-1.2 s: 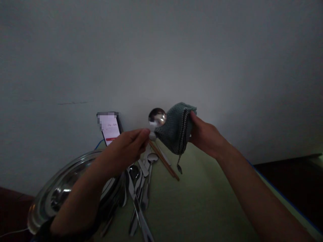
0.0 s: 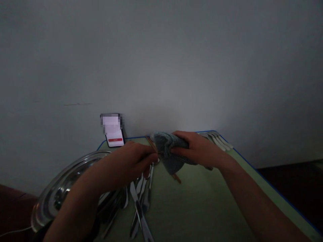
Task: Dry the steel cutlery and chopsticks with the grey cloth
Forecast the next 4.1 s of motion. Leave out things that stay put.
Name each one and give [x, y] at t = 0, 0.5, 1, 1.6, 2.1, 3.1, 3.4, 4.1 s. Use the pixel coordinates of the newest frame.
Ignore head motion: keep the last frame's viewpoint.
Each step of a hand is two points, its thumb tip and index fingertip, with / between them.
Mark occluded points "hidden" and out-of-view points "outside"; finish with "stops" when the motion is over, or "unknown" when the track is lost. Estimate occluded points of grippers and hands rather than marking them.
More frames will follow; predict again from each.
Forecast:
grey cloth: [169, 151] [185, 158] [182, 170] [175, 133] [187, 129] [174, 134] [180, 124] [180, 128]
round steel soup spoon: [157, 154] [161, 154] [162, 160] [155, 140] [164, 135] [157, 131] [169, 136] [171, 151]
left hand: [158, 157]/[155, 168] [153, 159]/[155, 164] [159, 164]/[159, 172] [149, 147]/[146, 158] [150, 145]/[152, 154] [147, 141]/[148, 151] [165, 145]/[163, 156] [163, 166]/[164, 174]
right hand: [173, 150]/[169, 146] [181, 152]/[180, 154] [177, 164]/[177, 167] [176, 124]/[173, 125] [193, 117]/[182, 117] [191, 115]/[176, 118] [185, 119]/[181, 119] [188, 118]/[179, 122]

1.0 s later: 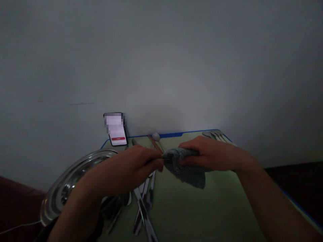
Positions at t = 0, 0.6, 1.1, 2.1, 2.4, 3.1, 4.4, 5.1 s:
grey cloth: [185, 169] [178, 131] [190, 127] [177, 133] [183, 123] [183, 127] [188, 121] [186, 146]
round steel soup spoon: [165, 159] [158, 138] [166, 134] [160, 130] [172, 134] [174, 149] [169, 129] [162, 146]
left hand: [162, 163]/[162, 171] [152, 145]/[149, 157] [153, 143]/[154, 153] [149, 139]/[150, 150] [167, 143]/[166, 155] [166, 165]/[167, 173] [151, 142]/[149, 152] [151, 152]/[139, 163]
right hand: [180, 163]/[180, 165] [179, 123]/[176, 123] [196, 115]/[185, 115] [194, 113]/[179, 116] [188, 117]/[184, 117] [191, 116]/[182, 120] [190, 117]/[192, 112] [187, 150]/[182, 145]

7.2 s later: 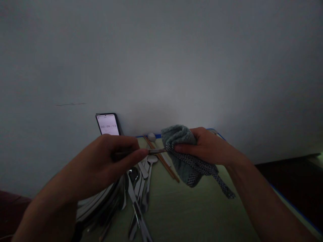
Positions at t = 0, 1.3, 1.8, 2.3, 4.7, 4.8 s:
grey cloth: [185, 157] [180, 178] [186, 163] [190, 158] [172, 154] [175, 143]
round steel soup spoon: [157, 151] hidden [159, 157] [164, 159] [150, 156] [158, 148]
right hand: [175, 152]/[172, 151] [170, 179]/[171, 180] [184, 168]/[180, 164] [184, 155]/[183, 155] [164, 148]/[161, 148] [169, 135]/[167, 140]

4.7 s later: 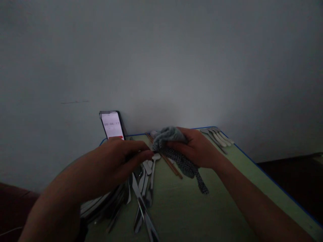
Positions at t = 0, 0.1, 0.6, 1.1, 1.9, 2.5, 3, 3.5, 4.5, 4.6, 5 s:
grey cloth: [176, 150] [179, 140] [182, 137] [195, 125] [186, 133] [184, 136] [181, 141] [173, 149] [196, 168] [204, 171] [203, 174]
round steel soup spoon: [154, 152] [162, 145] [171, 137] [177, 126] [172, 149] [169, 150] [168, 147] [177, 116] [156, 148] [164, 152] [171, 162]
right hand: [168, 144]/[165, 144] [173, 132]/[171, 136] [182, 121]/[177, 131] [197, 108]/[192, 107] [188, 112]/[179, 116] [184, 115]/[176, 120] [179, 117]/[172, 121] [171, 125]/[163, 130] [184, 167]/[180, 169] [191, 170]/[187, 171] [186, 174]/[186, 174]

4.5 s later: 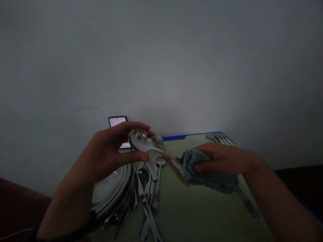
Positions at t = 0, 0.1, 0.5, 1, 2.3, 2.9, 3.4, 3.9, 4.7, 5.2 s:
grey cloth: [207, 175] [215, 179] [214, 182] [222, 173] [159, 154] [158, 156] [153, 159] stops
round steel soup spoon: [166, 154] [174, 158] [180, 168] [177, 158] [141, 147] [141, 149] [138, 153] [137, 155] stops
left hand: [153, 158]/[151, 132] [158, 161]/[158, 137] [169, 175]/[172, 160] [159, 166]/[159, 147] [119, 135]/[112, 120] [113, 149]/[107, 155] [120, 147]/[114, 152] [122, 146]/[115, 152] [126, 145]/[112, 154] [123, 140]/[115, 148]
right hand: [194, 173]/[189, 176] [201, 177]/[197, 178] [197, 181]/[195, 181] [206, 169]/[200, 171] [148, 150]/[153, 153] [148, 152]/[153, 155] [144, 155]/[149, 158] [143, 157]/[147, 160] stops

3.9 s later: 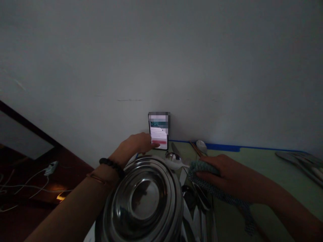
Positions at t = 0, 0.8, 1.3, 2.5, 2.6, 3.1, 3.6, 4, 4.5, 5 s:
grey cloth: [210, 181] [211, 180] [213, 182] outside outside outside outside outside outside outside
round steel soup spoon: [186, 165] [186, 166] [187, 167] [267, 194] [266, 191] [266, 199] [299, 215] [301, 210] [270, 207] [283, 211]
left hand: [160, 145]/[151, 150] [163, 144]/[149, 151] [161, 138]/[150, 144] [272, 217]/[251, 174] [251, 196]/[236, 169] [274, 223]/[268, 196] [282, 180]/[244, 207] outside/[279, 180] [269, 208]/[258, 202] [262, 206]/[259, 203]
right hand: [198, 173]/[199, 176] [199, 174]/[201, 177] [200, 175]/[203, 179] [317, 226]/[285, 212] outside/[291, 215] [313, 235]/[289, 226] outside outside/[319, 232] [309, 228]/[296, 229] outside/[320, 239]

